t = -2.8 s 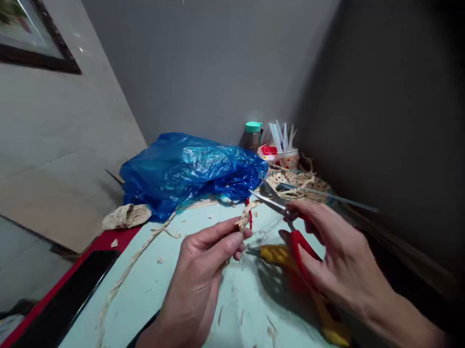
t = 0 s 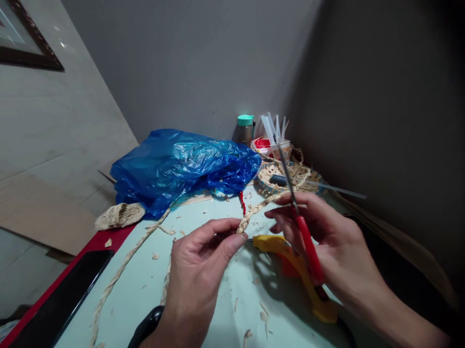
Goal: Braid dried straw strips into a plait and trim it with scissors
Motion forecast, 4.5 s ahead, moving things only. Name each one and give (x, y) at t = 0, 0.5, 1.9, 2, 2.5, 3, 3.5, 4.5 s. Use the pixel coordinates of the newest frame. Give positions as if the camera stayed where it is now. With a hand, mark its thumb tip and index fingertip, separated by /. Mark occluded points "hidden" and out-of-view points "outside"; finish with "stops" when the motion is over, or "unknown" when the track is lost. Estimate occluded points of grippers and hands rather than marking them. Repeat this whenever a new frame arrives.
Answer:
red-handled scissors: (298, 217) (358, 174) (269, 228) (269, 229) (271, 230) (321, 190) (453, 166) (306, 190)
braided straw plait: (244, 223) (277, 240) (230, 211) (230, 212) (232, 207) (240, 220) (277, 237) (248, 226)
left hand: (247, 231)/(241, 223) (264, 251)/(273, 248) (230, 221)/(232, 217) (230, 220)/(232, 216) (230, 220)/(232, 217) (244, 230)/(239, 220) (255, 245)/(271, 244) (241, 228)/(246, 230)
right hand: (275, 222)/(276, 205) (315, 187)/(326, 171) (284, 238)/(265, 220) (285, 237)/(266, 217) (283, 233)/(265, 220) (293, 196)/(298, 188) (351, 177)/(379, 156) (286, 201)/(291, 181)

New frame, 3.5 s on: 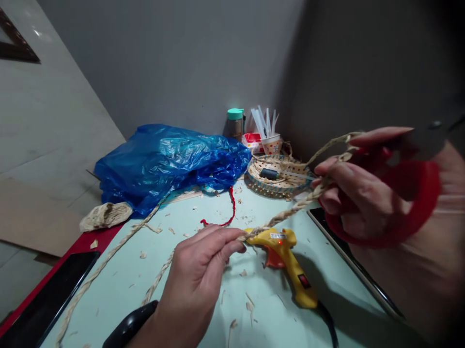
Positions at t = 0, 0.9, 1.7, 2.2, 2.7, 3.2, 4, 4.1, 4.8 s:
red-handled scissors: (421, 150) (290, 182) (252, 220) (252, 222) (255, 219) (258, 222) (285, 203) (296, 187) (345, 163)
braided straw plait: (258, 230) (232, 220) (215, 213) (218, 213) (225, 212) (224, 214) (232, 215) (236, 218) (252, 222)
left hand: (238, 239)/(254, 237) (224, 222)/(230, 224) (213, 220)/(220, 218) (213, 221)/(219, 218) (218, 223)/(226, 229) (216, 223)/(226, 224) (220, 220)/(226, 218) (222, 222)/(227, 228) (239, 233)/(242, 237)
right hand: (328, 166)/(354, 144) (271, 194)/(276, 174) (264, 229)/(250, 203) (263, 230)/(247, 202) (262, 224)/(250, 197) (265, 222)/(255, 203) (271, 207)/(267, 197) (273, 197)/(273, 191) (315, 161)/(309, 164)

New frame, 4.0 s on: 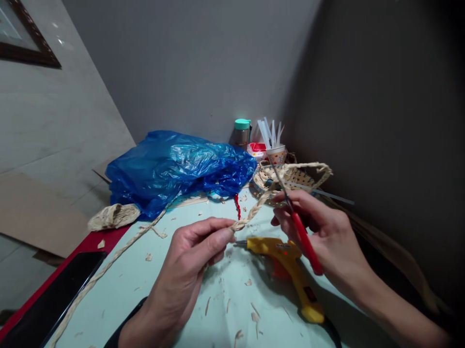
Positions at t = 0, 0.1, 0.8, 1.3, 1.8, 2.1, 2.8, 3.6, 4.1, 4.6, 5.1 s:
red-handled scissors: (294, 215) (305, 200) (353, 181) (350, 183) (331, 194) (335, 189) (336, 181) (289, 215) (271, 235) stops
braided straw plait: (242, 223) (247, 226) (262, 231) (263, 230) (256, 231) (253, 226) (256, 234) (251, 242) (229, 226) (231, 225) (229, 222)
left hand: (232, 228)/(237, 226) (234, 229)/(238, 235) (248, 241)/(251, 245) (247, 238)/(250, 228) (234, 231)/(243, 229) (234, 230)/(244, 227) (244, 239)/(250, 245) (247, 246)/(263, 255) (225, 232)/(237, 236) (231, 236)/(242, 239) (230, 234)/(242, 237)
right hand: (280, 217)/(275, 207) (282, 208)/(282, 202) (325, 177)/(318, 179) (314, 188)/(314, 178) (291, 202)/(295, 188) (295, 197)/(302, 183) (297, 189)/(304, 178) (266, 213)/(277, 202) (274, 248)/(253, 222) (288, 245)/(266, 226) (283, 237)/(267, 216)

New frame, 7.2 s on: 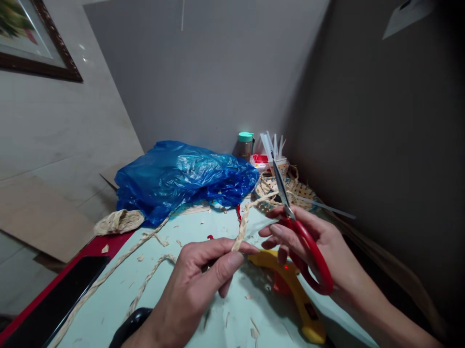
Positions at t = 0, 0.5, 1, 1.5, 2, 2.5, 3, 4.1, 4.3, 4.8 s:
red-handled scissors: (291, 217) (313, 213) (303, 212) (266, 253) (267, 243) (268, 243) (307, 209) (294, 222) (268, 243) (273, 247)
braided straw plait: (240, 237) (269, 255) (257, 247) (228, 233) (232, 231) (238, 227) (248, 237) (245, 244) (234, 229) (240, 240)
left hand: (243, 248)/(257, 253) (263, 264)/(263, 306) (251, 252)/(252, 259) (228, 237)/(230, 240) (231, 242)/(238, 237) (232, 240)/(240, 238) (239, 245)/(245, 240) (245, 251)/(248, 249) (235, 244)/(239, 236) (238, 254)/(249, 248)
right hand: (271, 222)/(271, 217) (284, 226)/(287, 214) (276, 229)/(284, 215) (278, 258)/(264, 232) (279, 250)/(268, 225) (277, 247)/(264, 231) (280, 220)/(282, 211) (266, 243)/(272, 226) (274, 251)/(263, 232) (281, 243)/(269, 224)

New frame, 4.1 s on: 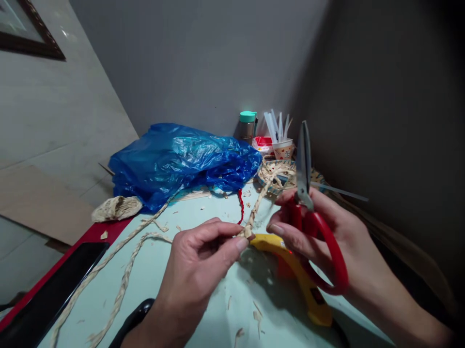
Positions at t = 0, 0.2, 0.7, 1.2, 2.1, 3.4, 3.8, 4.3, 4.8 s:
red-handled scissors: (305, 205) (274, 228) (280, 232) (281, 239) (286, 235) (306, 213) (351, 178) (403, 161) (316, 186)
braided straw plait: (248, 229) (236, 213) (243, 225) (245, 236) (246, 233) (246, 229) (270, 254) (261, 233) (251, 235)
left hand: (248, 237)/(251, 235) (237, 230)/(241, 221) (241, 241)/(253, 235) (241, 241)/(254, 242) (241, 244)/(243, 232) (244, 239)/(253, 233) (258, 259)/(264, 273) (251, 244)/(260, 244) (245, 244)/(257, 241)
right hand: (272, 228)/(279, 210) (281, 236)/(268, 217) (289, 228)/(275, 207) (290, 241)/(272, 217) (290, 236)/(279, 216) (286, 209)/(283, 207) (318, 178)/(314, 175) (336, 174)/(358, 151) (289, 191)/(299, 177)

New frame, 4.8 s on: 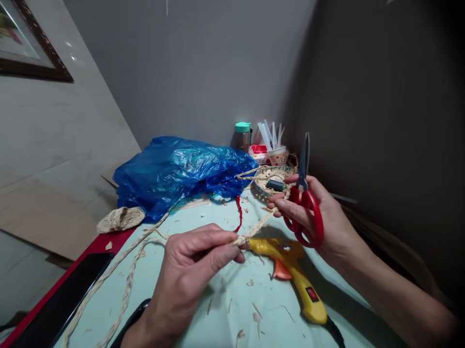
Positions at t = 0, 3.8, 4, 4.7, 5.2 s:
red-handled scissors: (302, 190) (271, 252) (267, 250) (264, 233) (283, 232)
braided straw plait: (246, 237) (214, 213) (212, 214) (226, 222) (233, 229)
left hand: (239, 244)/(249, 241) (210, 220)/(218, 214) (207, 221)/(215, 214) (218, 232)/(225, 238) (226, 235)/(235, 235)
right hand: (278, 196)/(288, 183) (265, 284)/(254, 252) (258, 289)/(250, 255) (278, 239)/(266, 213) (278, 229)/(268, 218)

